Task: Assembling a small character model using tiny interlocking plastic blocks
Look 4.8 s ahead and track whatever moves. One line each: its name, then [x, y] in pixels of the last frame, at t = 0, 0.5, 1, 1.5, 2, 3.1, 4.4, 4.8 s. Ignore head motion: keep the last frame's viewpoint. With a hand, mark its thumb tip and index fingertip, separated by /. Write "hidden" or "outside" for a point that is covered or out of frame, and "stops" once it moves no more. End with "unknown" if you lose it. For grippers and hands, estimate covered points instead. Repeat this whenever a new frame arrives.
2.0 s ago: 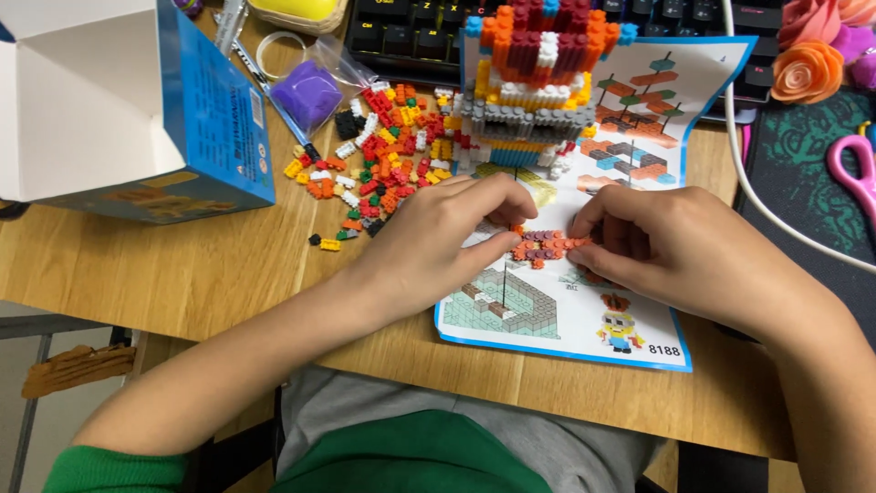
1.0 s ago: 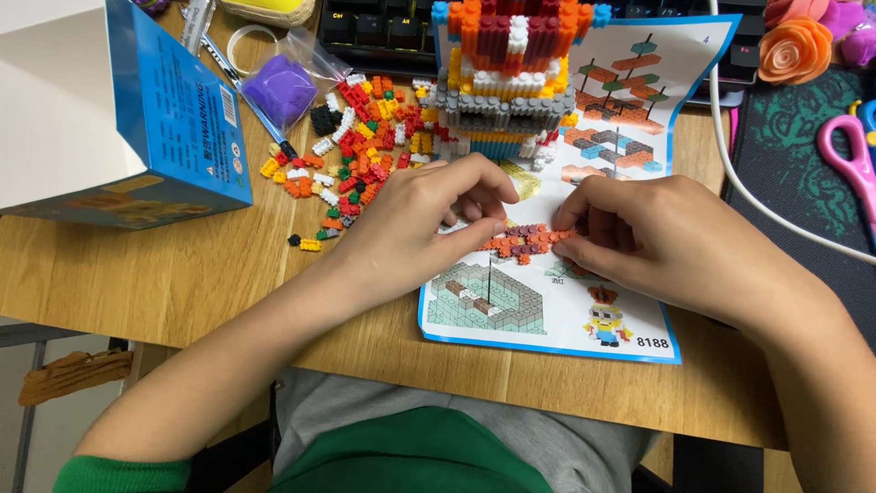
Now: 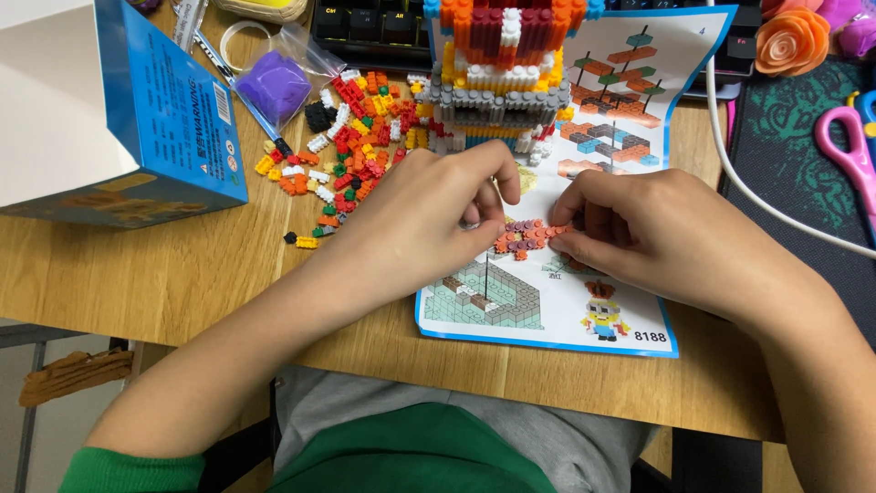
left hand: [493, 223]/[508, 206] [483, 210]/[512, 197] [485, 207]/[511, 195] [488, 223]/[496, 203] stops

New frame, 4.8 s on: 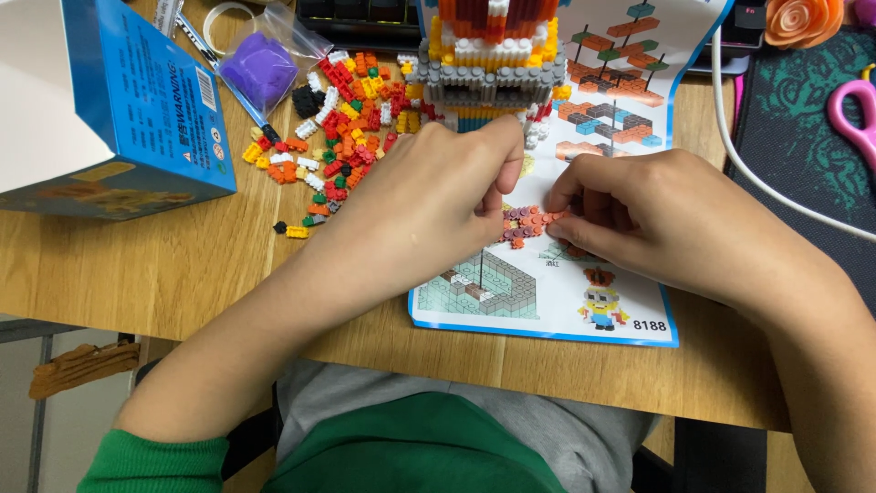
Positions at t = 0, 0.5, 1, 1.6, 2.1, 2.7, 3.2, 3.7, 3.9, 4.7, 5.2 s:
orange and maroon block assembly: [521, 223] [521, 224] [521, 224] [521, 224] [521, 224] [520, 224] [522, 224] [518, 234] [518, 235] [502, 245] [548, 199]
tiny orange brick: hidden hidden hidden hidden hidden hidden hidden hidden hidden [521, 203] [581, 188]
left hand: [480, 211]/[499, 191] [477, 205]/[486, 191] [483, 208]/[487, 192] [478, 206]/[490, 190] [479, 209]/[492, 191] [480, 211]/[494, 191] [480, 207]/[487, 191] [487, 212]/[487, 192] [503, 243]/[478, 214] [484, 263]/[484, 216] [513, 215]/[488, 173]
right hand: [558, 230]/[560, 219] [558, 229]/[560, 220] [557, 229]/[561, 220] [557, 230]/[561, 220] [557, 229]/[560, 220] [557, 230]/[561, 219] [558, 229]/[564, 220] [552, 259]/[581, 264] [539, 210]/[533, 196] [528, 213]/[522, 203] [591, 198]/[598, 180]

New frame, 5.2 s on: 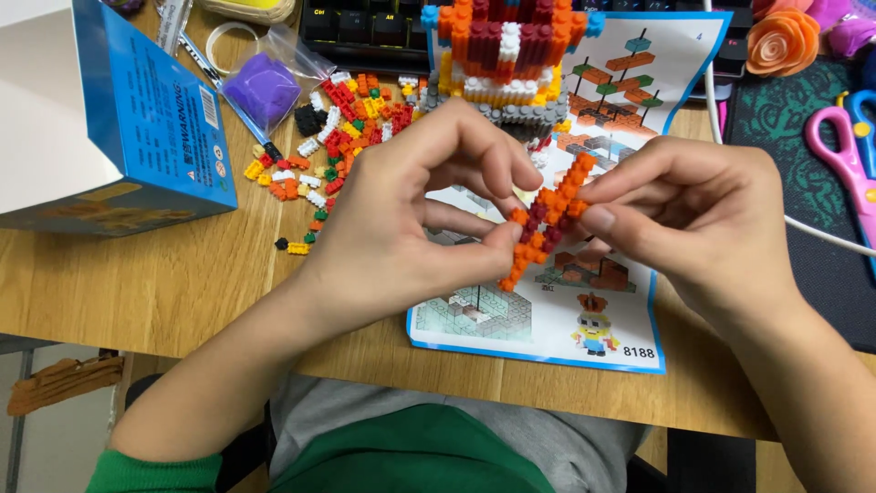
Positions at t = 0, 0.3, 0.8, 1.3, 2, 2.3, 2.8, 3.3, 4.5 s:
orange and maroon block assembly: [546, 220] [559, 207] [555, 201] [554, 202] [556, 199] [557, 192] [551, 192] [554, 196] [558, 203]
tiny orange brick: [576, 208] [583, 194] [578, 189] [577, 194] [577, 195] [566, 207] [560, 209] [562, 215] [565, 219]
left hand: [514, 237]/[491, 199] [537, 217]/[504, 168] [532, 209]/[520, 156] [531, 208]/[521, 160] [535, 220]/[505, 168] [546, 225]/[499, 171] [540, 214]/[494, 180] [542, 219]/[503, 181] [542, 233]/[502, 194]
right hand: [585, 218]/[592, 201] [592, 203]/[602, 192] [586, 200]/[602, 192] [588, 209]/[605, 199] [584, 208]/[611, 200] [571, 217]/[601, 204] [559, 220]/[576, 213] [564, 233]/[581, 217] [566, 231]/[588, 216]

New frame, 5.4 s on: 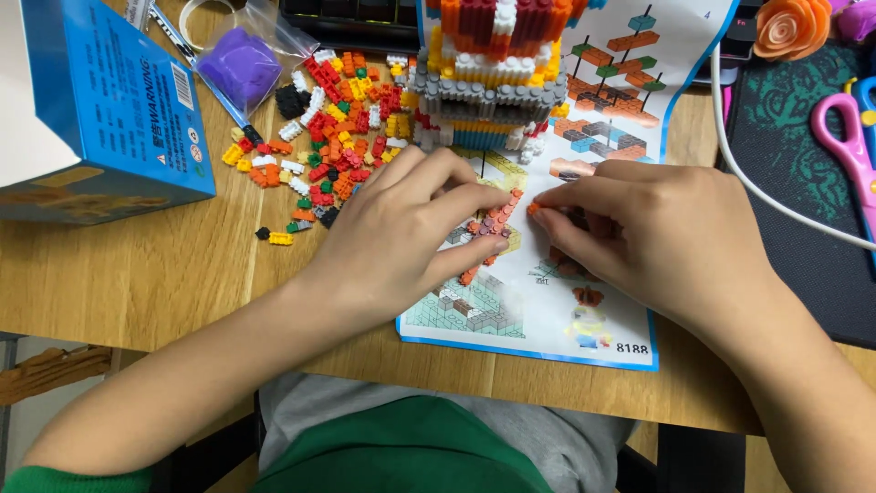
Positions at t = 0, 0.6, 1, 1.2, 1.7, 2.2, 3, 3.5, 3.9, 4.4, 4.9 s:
tiny orange brick: [532, 210] [519, 217] [508, 215] stops
left hand: [501, 240]/[507, 191] [497, 260]/[487, 202] [499, 261]/[484, 207] [499, 264]/[486, 204] [502, 264]/[485, 204] [502, 264]/[485, 202] [502, 260]/[473, 208] [501, 264]/[480, 206] stops
right hand: [546, 214]/[550, 207] [527, 227]/[530, 219] [516, 225]/[519, 215] [517, 224]/[521, 216] [520, 218]/[518, 214] [527, 216]/[524, 209] [531, 215]/[532, 218] [521, 224]/[517, 214] stops

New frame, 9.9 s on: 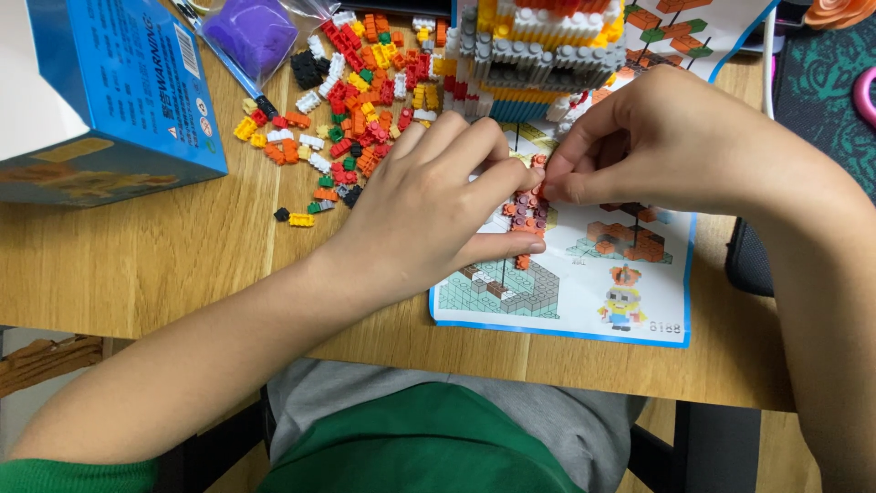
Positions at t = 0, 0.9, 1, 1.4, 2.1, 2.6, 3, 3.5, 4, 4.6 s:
orange and maroon block assembly: [528, 212] [528, 212] [528, 213] [529, 212] [528, 212] [530, 210] [532, 215] [536, 230] [541, 218] [551, 193]
left hand: [537, 244]/[522, 181] [535, 244]/[520, 181] [535, 245]/[521, 180] [538, 241]/[520, 178] [538, 242]/[517, 181] [536, 244]/[517, 187] [549, 245]/[522, 177] [503, 218]/[509, 184] [509, 210]/[509, 187] [513, 191]/[506, 175]
right hand: [564, 192]/[553, 194] [564, 197]/[553, 198] [566, 203]/[557, 203] [562, 197]/[558, 200] [558, 197]/[557, 203] [556, 188]/[568, 201] [563, 296]/[606, 280] [548, 278]/[582, 249] [586, 234]/[599, 216] [592, 210]/[616, 189]

